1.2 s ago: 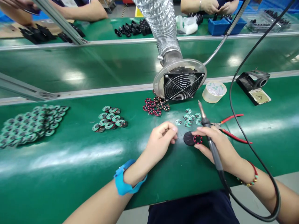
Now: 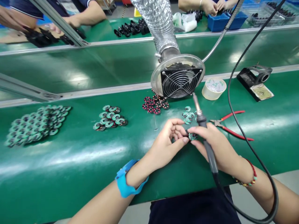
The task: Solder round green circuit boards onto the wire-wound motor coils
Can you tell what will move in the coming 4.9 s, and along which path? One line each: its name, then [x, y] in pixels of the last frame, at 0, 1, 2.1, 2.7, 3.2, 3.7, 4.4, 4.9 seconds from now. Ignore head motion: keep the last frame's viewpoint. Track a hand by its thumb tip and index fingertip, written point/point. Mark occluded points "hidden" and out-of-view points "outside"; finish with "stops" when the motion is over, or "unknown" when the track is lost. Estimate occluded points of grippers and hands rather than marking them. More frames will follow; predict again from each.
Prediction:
soldering iron: [206, 141] [201, 134] [201, 132] [200, 136] [216, 145] [220, 151] [217, 151] [219, 149]
red wire-wound motor coil: [188, 135] [185, 136] [183, 137] [182, 136] [179, 136] stops
left hand: [189, 139]/[185, 125] [183, 137]/[184, 137] [185, 136]/[186, 139] [183, 135]/[185, 138] stops
right hand: [195, 140]/[187, 130] [192, 142]/[189, 126] [193, 136]/[187, 126] [192, 139]/[185, 132] [205, 144]/[206, 130] [212, 154]/[213, 147] [207, 155]/[208, 146] [208, 153]/[209, 142]

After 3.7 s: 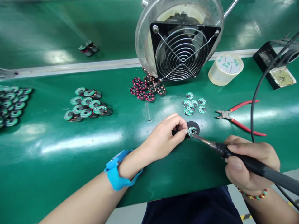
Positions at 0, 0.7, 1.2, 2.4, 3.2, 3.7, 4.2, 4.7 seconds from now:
soldering iron: [245, 162] [240, 161] [242, 157] [205, 155] [219, 154] [245, 156] [242, 156] [241, 146]
right hand: [224, 158]/[229, 151] [216, 158]/[222, 150] [218, 155]/[222, 143] [196, 148]/[184, 136] [204, 141]/[198, 126] [229, 157]/[221, 142] [224, 153]/[218, 140] [222, 148]/[229, 124]

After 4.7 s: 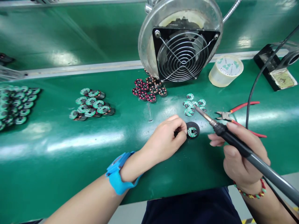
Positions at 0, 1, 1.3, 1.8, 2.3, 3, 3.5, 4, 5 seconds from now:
soldering iron: [239, 146] [204, 144] [204, 140] [203, 140] [208, 142] [209, 154] [239, 151] hidden hidden
right hand: [221, 148]/[228, 125] [196, 139]/[187, 125] [194, 136]/[187, 125] [190, 137]/[187, 124] [196, 138]/[192, 123] [199, 146]/[189, 132] [217, 148]/[218, 129] unknown

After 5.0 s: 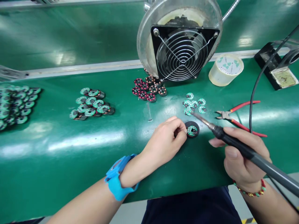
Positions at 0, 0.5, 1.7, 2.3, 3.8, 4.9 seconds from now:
soldering iron: hidden [206, 138] [220, 150] [225, 151] [227, 150] [213, 147]
red wire-wound motor coil: [178, 133] [178, 132] [194, 136] [195, 139] [125, 107] [113, 104]
round green circuit board: [192, 131] [193, 131] [198, 142] [200, 143] hidden [106, 102]
left hand: [182, 130]/[183, 137] [182, 131]/[184, 134] [197, 137]/[201, 127] [200, 138]/[203, 131] [126, 105]/[130, 103] [196, 142]/[199, 141]

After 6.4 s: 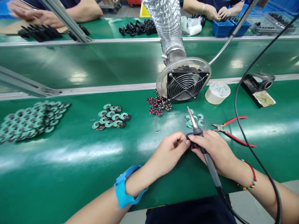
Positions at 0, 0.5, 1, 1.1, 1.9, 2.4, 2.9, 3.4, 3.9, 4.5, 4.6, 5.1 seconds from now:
soldering iron: [205, 152] [203, 144] [225, 134] [225, 135] [217, 143] [206, 141] [204, 138] [204, 142] [205, 148] [232, 160] [230, 161] [226, 160]
red wire-wound motor coil: [194, 144] [192, 139] [191, 139] [191, 139] [190, 139] [186, 143] [189, 144] [186, 139] [184, 137] [183, 139] stops
round green circuit board: hidden hidden [191, 122] [189, 123] [203, 139] [192, 144] [192, 139] stops
left hand: [191, 141]/[186, 149] [173, 126]/[170, 132] [190, 125]/[194, 120] [189, 124]/[192, 123] [191, 145]/[196, 127] [188, 143]/[193, 139] [186, 139]/[187, 141] [189, 139]/[191, 141] [188, 136]/[189, 139] [186, 138]/[187, 141] stops
right hand: [196, 147]/[187, 139] [193, 144]/[189, 135] [212, 130]/[210, 120] [212, 130]/[210, 120] [203, 144]/[202, 130] [197, 147]/[196, 128] [195, 142]/[191, 126] [196, 141]/[191, 129] [196, 143]/[189, 134] [218, 161]/[220, 150] [216, 162]/[216, 151] [212, 160]/[212, 148]

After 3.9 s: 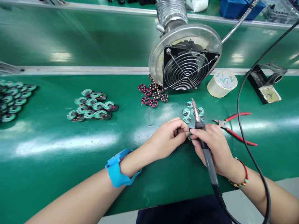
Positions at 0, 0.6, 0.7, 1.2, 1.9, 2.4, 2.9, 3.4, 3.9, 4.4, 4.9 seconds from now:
soldering iron: [206, 147] [240, 165] [237, 166] [232, 164] [232, 165] [217, 156] [206, 150] [202, 157] [221, 158] [237, 160] [232, 159]
right hand: [195, 141]/[188, 131] [221, 164]/[225, 152] [219, 165]/[220, 153] [214, 162]/[216, 149] [213, 163]/[215, 149] [201, 143]/[196, 126] [195, 140]/[189, 125] [197, 151]/[186, 137] [204, 145]/[204, 129] [222, 158]/[217, 145] [216, 156]/[210, 146]

